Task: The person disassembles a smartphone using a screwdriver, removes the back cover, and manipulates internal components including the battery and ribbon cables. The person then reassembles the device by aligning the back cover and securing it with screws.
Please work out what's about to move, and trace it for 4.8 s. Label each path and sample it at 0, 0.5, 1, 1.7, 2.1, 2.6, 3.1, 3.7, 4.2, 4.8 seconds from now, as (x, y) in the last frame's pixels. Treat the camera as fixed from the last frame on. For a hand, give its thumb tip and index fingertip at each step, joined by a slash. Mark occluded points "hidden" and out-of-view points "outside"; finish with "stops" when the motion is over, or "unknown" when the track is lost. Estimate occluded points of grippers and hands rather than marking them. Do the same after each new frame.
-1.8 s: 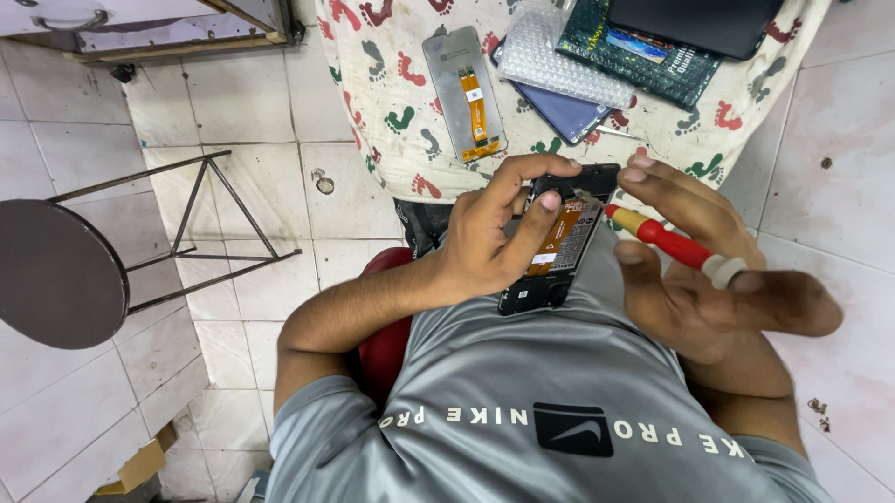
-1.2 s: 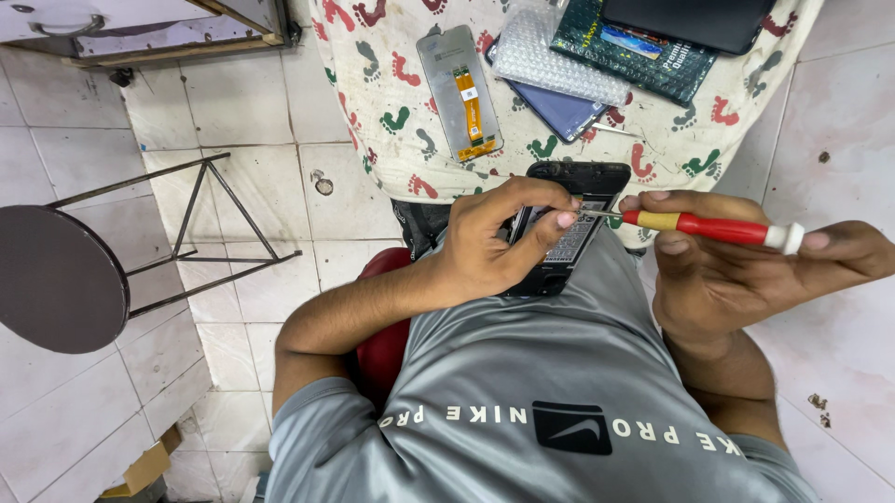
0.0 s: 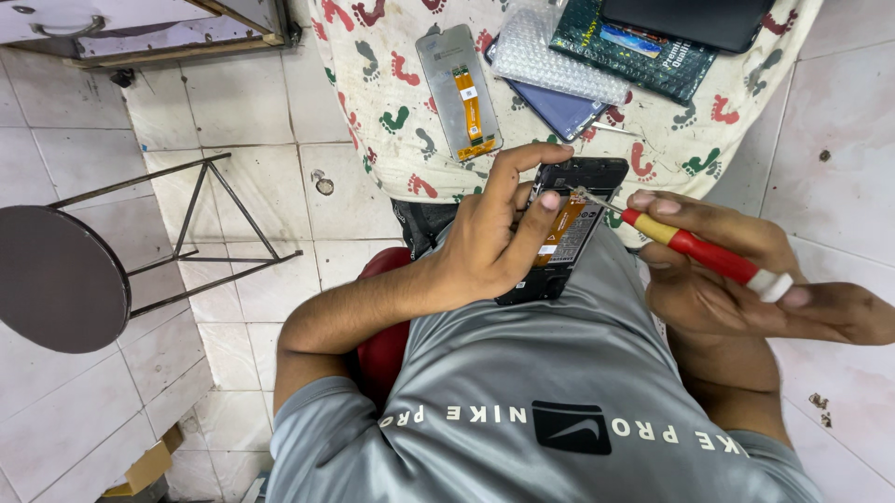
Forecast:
red and yellow screwdriver: (688, 245) (654, 240) (649, 228) (645, 238) (703, 205) (701, 218) (696, 229) (698, 227) (693, 224) (665, 234)
left hand: (553, 200)/(554, 143) (554, 195)/(559, 145) (554, 194)/(560, 150) (555, 202)/(560, 161) (572, 214)/(569, 168) (558, 210)/(555, 192) (558, 213)/(554, 194) (557, 210)/(552, 192) (579, 230)/(558, 140) (560, 202)/(559, 159)
right hand: (652, 228)/(686, 212) (612, 225)/(635, 205) (602, 214)/(624, 195) (589, 228)/(611, 211) (665, 202)/(831, 195) (666, 210)/(814, 218) (669, 223)/(858, 249) (669, 227)/(833, 223) (655, 219)/(700, 199) (606, 224)/(649, 203)

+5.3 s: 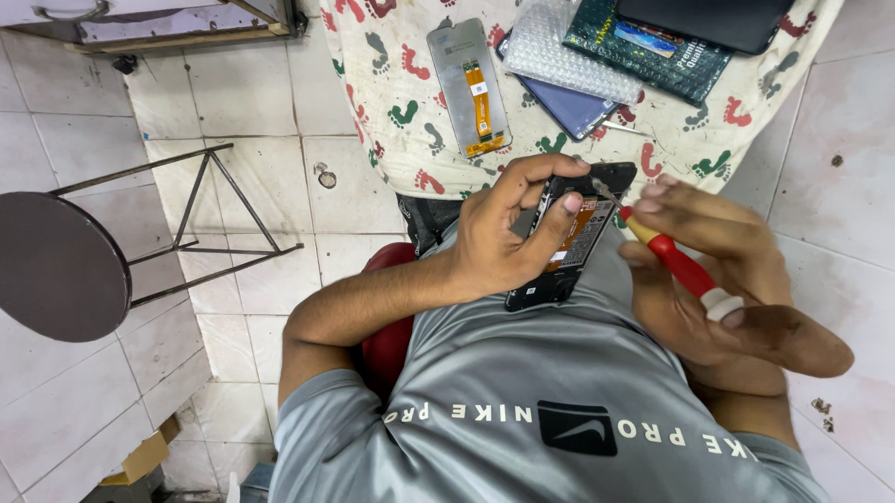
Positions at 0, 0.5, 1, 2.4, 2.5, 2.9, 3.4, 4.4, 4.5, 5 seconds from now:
red and yellow screwdriver: (666, 251) (672, 232) (704, 224) (707, 247) (719, 246) (709, 230) (697, 243) (657, 242) (659, 244) (679, 220)
left hand: (570, 199)/(569, 160) (562, 197)/(563, 164) (584, 221)/(578, 205) (578, 216)/(578, 181) (576, 212)/(572, 157) (571, 203)/(564, 134) (574, 205)/(569, 150) (564, 193)/(558, 165) (566, 190)/(558, 163) (563, 188)/(558, 157)
right hand: (613, 227)/(632, 214) (650, 219)/(669, 195) (688, 227)/(858, 222) (673, 232)/(726, 228) (684, 228)/(738, 224) (684, 216)/(731, 213) (666, 228)/(703, 210) (604, 228)/(646, 194) (604, 229)/(644, 197) (660, 234)/(678, 187)

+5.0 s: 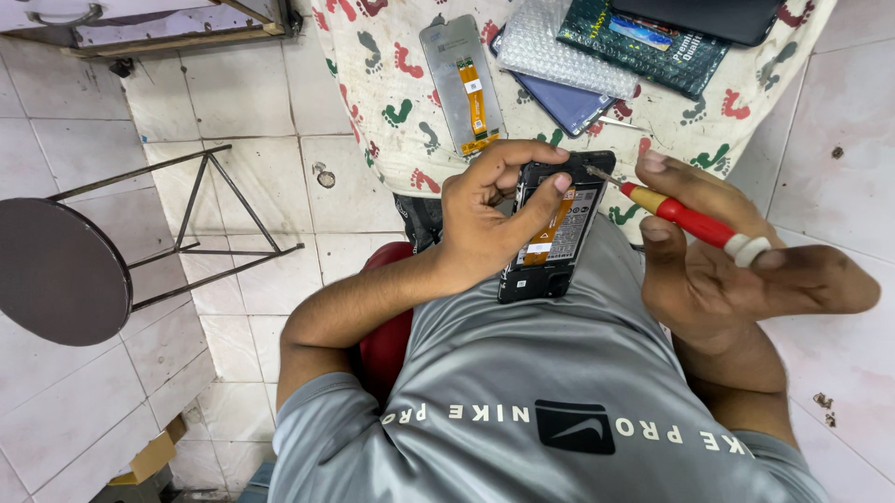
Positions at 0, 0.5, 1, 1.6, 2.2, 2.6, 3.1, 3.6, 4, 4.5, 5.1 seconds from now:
opened black smartphone: (555, 226) (558, 222) (561, 223) (563, 220) (554, 216) (550, 216) (548, 219) (543, 214) (543, 216) (544, 214) (533, 205)
red and yellow screwdriver: (677, 214) (699, 222) (693, 231) (701, 254) (712, 229) (698, 210) (664, 206) (656, 190) (658, 197) (651, 194) (603, 167)
left hand: (558, 183)/(553, 152) (578, 219)/(579, 195) (576, 227)/(579, 208) (569, 213)/(570, 202) (557, 190)/(559, 130) (557, 182)/(553, 118) (551, 181)/(548, 130) (537, 169)/(541, 126) (537, 172)/(545, 129) (541, 168)/(549, 125) (501, 134)/(534, 109)
right hand: (658, 228)/(675, 181) (684, 223)/(868, 248) (669, 219)/(701, 212) (677, 246)/(683, 218) (677, 213)/(712, 202) (669, 200)/(747, 226) (645, 202)/(726, 170) (632, 192)/(707, 184) (632, 191)/(696, 187) (628, 194)/(711, 214) (601, 178)/(606, 140)

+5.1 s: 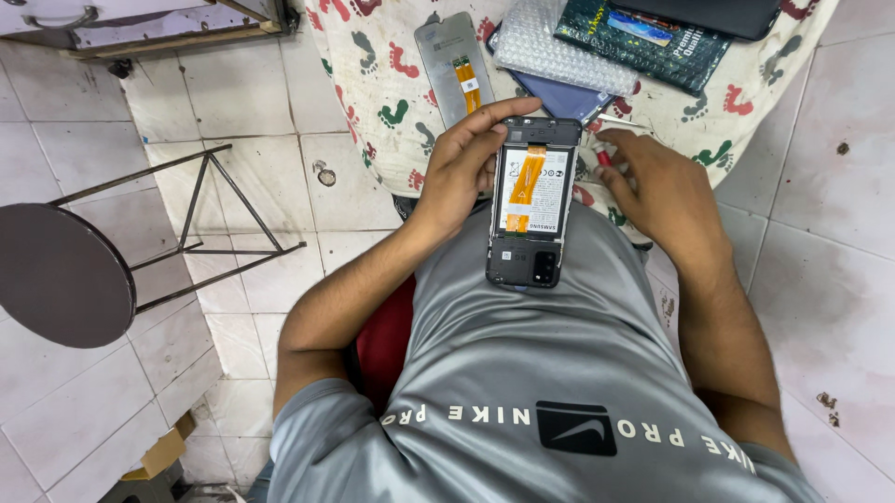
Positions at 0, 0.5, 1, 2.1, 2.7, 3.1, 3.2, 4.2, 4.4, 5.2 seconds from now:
opened black smartphone: (533, 201) (531, 208) (539, 142) (460, 136) (461, 140) (465, 147) (464, 148) (448, 131) (446, 132) (454, 135)
red and yellow screwdriver: (604, 161) hidden hidden hidden hidden hidden hidden (626, 194) stops
blue phone back cover: (566, 95) (566, 95) (566, 95) (559, 93) (595, 125) (600, 100) (596, 102) (588, 111) (579, 109) (586, 86)
left hand: (499, 129)/(533, 104) (511, 132)/(548, 132) (515, 131)/(521, 87) (414, 92)/(493, 64) (405, 108)/(495, 66) (412, 130)/(471, 74) (413, 129)/(471, 75) (404, 99)/(465, 59) (402, 99)/(466, 61) (403, 101)/(484, 60)
right hand: (602, 172)/(607, 133) (567, 198)/(553, 184) (553, 171)/(551, 155) (560, 136)/(583, 87) (611, 194)/(658, 121) (596, 179)/(683, 105) (591, 179)/(685, 105) (598, 115)/(605, 62) (598, 121)/(590, 79) (626, 104)/(652, 47)

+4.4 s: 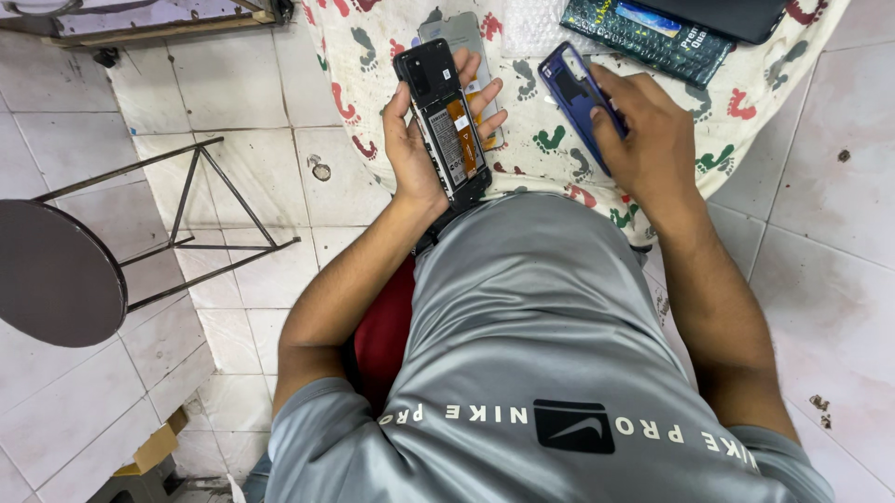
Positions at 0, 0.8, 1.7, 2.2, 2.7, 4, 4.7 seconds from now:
opened black smartphone: (443, 124) (451, 127) (515, 202) (518, 208) stops
red and yellow screwdriver: (625, 200) (625, 200) (662, 220) (647, 199) (617, 218) (634, 204) (643, 204)
blue phone back cover: (579, 101) (586, 78) stops
left hand: (398, 90)/(464, 51) (399, 91)/(482, 50) (453, 129)/(550, 106) (455, 137)/(554, 116) (457, 138)/(552, 121) (467, 134)/(567, 122) (467, 133)/(568, 116)
right hand: (597, 114)/(590, 71) (626, 97)/(653, 39) (672, 225)/(781, 234) (653, 206)/(755, 213) (588, 237)/(650, 225) (613, 221)/(665, 168) (645, 208)/(727, 194)

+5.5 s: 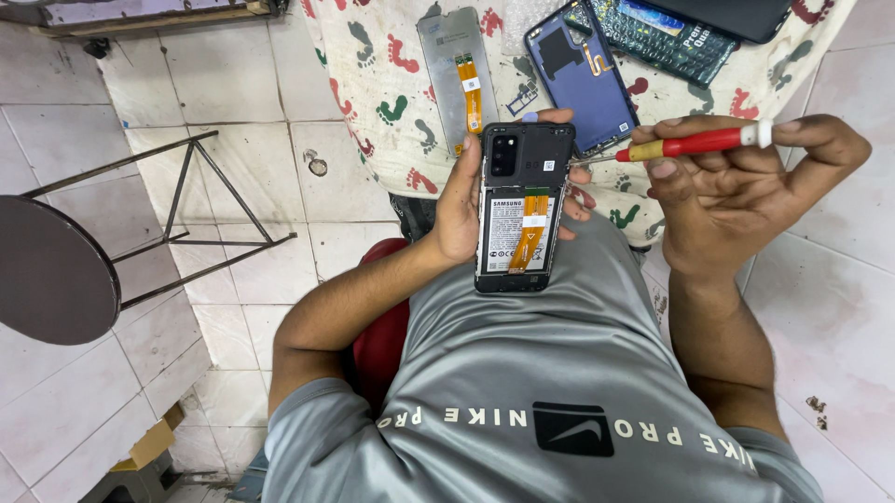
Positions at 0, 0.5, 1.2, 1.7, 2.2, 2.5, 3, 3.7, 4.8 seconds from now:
red and yellow screwdriver: (678, 147) (647, 193) (619, 210) (644, 185) (627, 204) (638, 186) (632, 205) (636, 180) (702, 122)
right hand: (662, 154)/(766, 151) (625, 191)/(716, 215) (595, 211)/(647, 181) (615, 198)/(712, 178) (609, 197)/(731, 177) (619, 205)/(754, 182) (609, 208)/(743, 199) (628, 182)/(732, 168) (700, 130)/(803, 116)

